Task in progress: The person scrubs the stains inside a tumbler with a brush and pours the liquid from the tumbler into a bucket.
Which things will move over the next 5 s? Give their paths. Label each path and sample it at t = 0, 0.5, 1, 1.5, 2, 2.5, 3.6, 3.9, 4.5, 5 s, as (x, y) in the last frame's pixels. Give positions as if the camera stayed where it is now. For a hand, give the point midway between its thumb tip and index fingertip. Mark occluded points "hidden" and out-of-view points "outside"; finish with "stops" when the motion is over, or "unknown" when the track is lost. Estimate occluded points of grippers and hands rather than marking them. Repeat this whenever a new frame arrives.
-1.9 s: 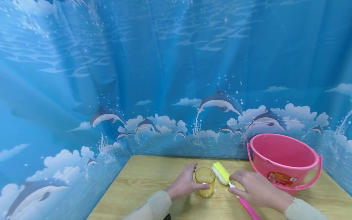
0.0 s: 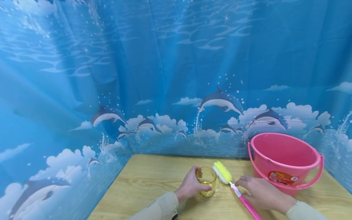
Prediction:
yellow translucent tumbler: (207, 182) (207, 181) (207, 181) (207, 181) (207, 181) (207, 182) (206, 181) (206, 182) (211, 184) (214, 187)
sponge brush with pink handle: (235, 189) (235, 189) (235, 189) (235, 189) (237, 190) (234, 191) (232, 168) (231, 161) (226, 158) (223, 162)
left hand: (207, 180) (207, 180) (207, 180) (207, 180) (206, 180) (206, 180) (207, 180) (207, 180) (211, 183) (215, 185)
right hand: (237, 193) (236, 190) (236, 196) (236, 196) (237, 197) (233, 194) (232, 172) (231, 164) (228, 160) (223, 165)

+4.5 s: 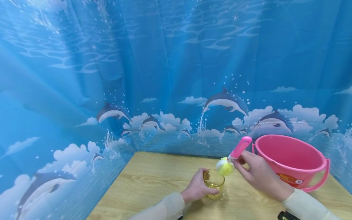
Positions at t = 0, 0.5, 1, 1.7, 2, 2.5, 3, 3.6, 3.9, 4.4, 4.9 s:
sponge brush with pink handle: (231, 158) (227, 162) (224, 164) (223, 167) stops
right hand: (233, 160) (228, 165) (223, 167) (221, 169) stops

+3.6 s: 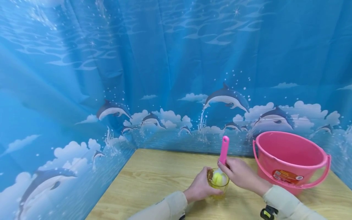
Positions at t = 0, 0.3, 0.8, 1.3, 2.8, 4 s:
sponge brush with pink handle: (222, 164) (224, 162) (224, 163) (223, 163) (224, 172) (226, 159)

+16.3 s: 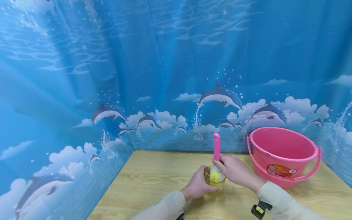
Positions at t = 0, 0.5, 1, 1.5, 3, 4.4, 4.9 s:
sponge brush with pink handle: (217, 162) (216, 161) (217, 161) (217, 159) (218, 159) (222, 158) (224, 156)
right hand: (214, 163) (213, 163) (214, 163) (214, 161) (216, 162) (218, 159) (220, 158)

